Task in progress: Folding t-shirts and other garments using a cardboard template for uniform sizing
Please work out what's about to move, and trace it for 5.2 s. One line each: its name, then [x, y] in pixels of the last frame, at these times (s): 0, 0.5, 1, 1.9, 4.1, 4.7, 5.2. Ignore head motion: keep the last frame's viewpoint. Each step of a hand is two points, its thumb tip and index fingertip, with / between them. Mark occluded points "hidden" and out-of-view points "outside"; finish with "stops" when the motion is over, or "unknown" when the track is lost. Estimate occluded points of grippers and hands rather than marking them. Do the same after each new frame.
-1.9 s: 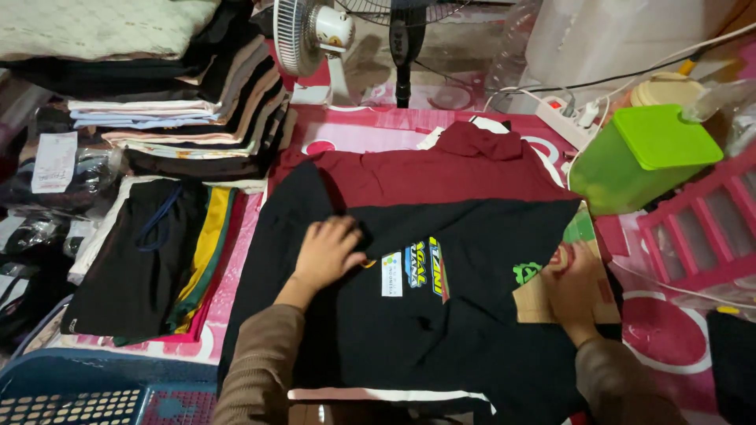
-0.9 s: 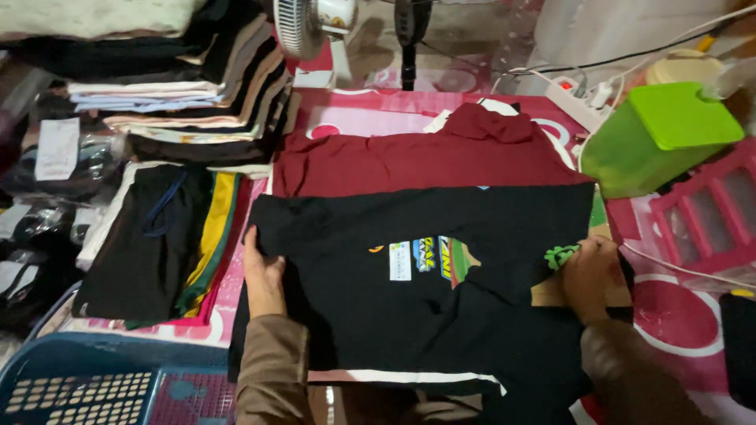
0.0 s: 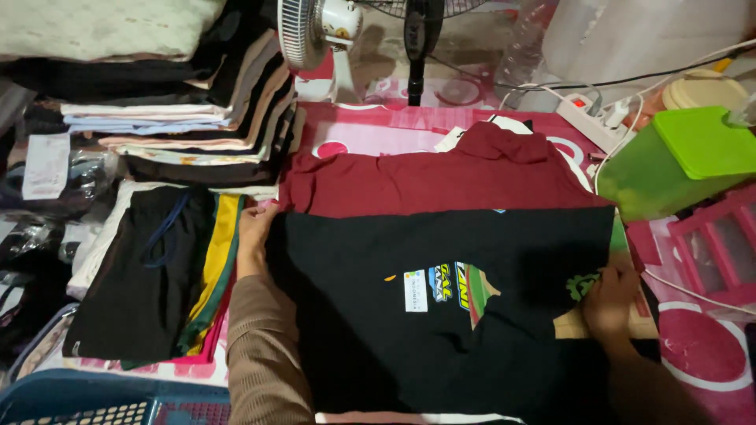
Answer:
black long-sleeved printed shirt: [443, 309] [439, 306] [427, 293] [435, 299] [458, 309] [446, 285] [449, 280]
left hand: [274, 206]/[264, 210] [261, 207]/[255, 209] [447, 251]/[458, 221] [480, 392]/[460, 349] outside unknown
right hand: [597, 278]/[600, 262] [597, 280]/[601, 269] [596, 255]/[592, 262] [611, 265]/[606, 250] [549, 279]/[566, 260] [550, 278]/[566, 255] [553, 273]/[569, 250]

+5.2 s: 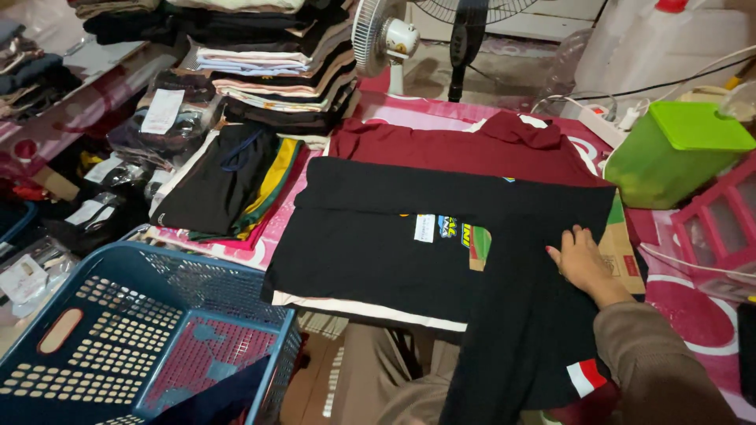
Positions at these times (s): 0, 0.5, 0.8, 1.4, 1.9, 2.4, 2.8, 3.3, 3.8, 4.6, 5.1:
black long-sleeved printed shirt: [457, 251] [458, 256] [454, 254] [457, 242] [470, 227] [461, 243] [462, 238] [461, 241] [457, 233] [448, 227] [445, 221]
right hand: [549, 247]/[567, 232] [552, 253]/[570, 239] [552, 248]/[570, 233] [564, 287]/[562, 256] [590, 242]/[584, 234] [584, 189]/[588, 196] [586, 189]/[588, 193] [577, 191]/[594, 195] [547, 235]/[555, 234] [459, 284]/[462, 274] [516, 310]/[521, 294]

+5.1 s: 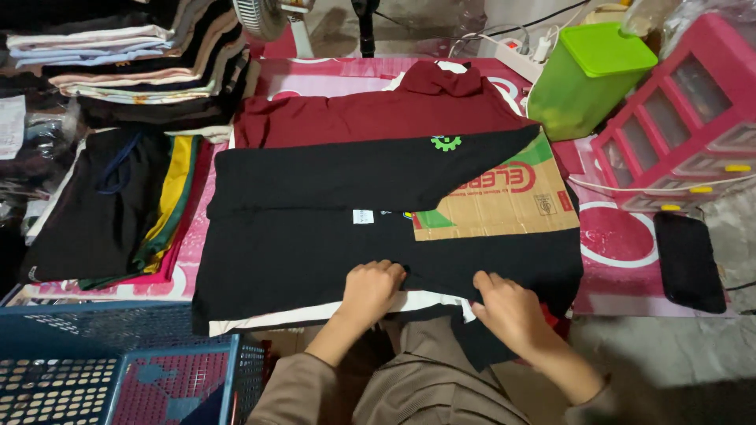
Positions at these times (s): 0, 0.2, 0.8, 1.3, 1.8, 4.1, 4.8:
black long-sleeved printed shirt: [387, 224] [390, 228] [393, 228] [393, 227] [392, 229] [407, 213] [403, 207]
left hand: [404, 274]/[397, 274] [439, 298]/[427, 270] [434, 286]/[430, 284] [434, 287]/[429, 284] [439, 281]/[429, 281] [229, 210]/[226, 198] [236, 196]/[230, 191]
right hand: [479, 305]/[481, 287] [472, 290]/[469, 275] [473, 329]/[471, 324] [503, 362]/[497, 366] [528, 286]/[529, 278] unknown

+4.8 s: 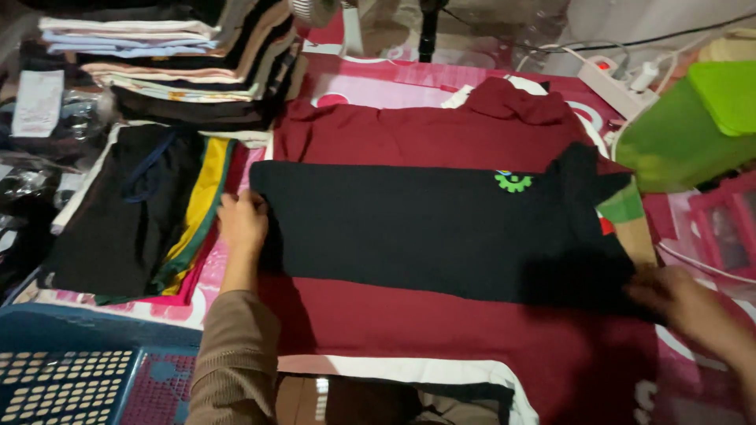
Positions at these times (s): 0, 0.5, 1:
black long-sleeved printed shirt: [443, 233] [427, 212] [444, 213]
left hand: [264, 206]/[258, 200] [486, 214]/[477, 201] [517, 181]/[512, 166]
right hand: [638, 288]/[636, 281] [631, 295]/[634, 283] [629, 253]/[644, 256]

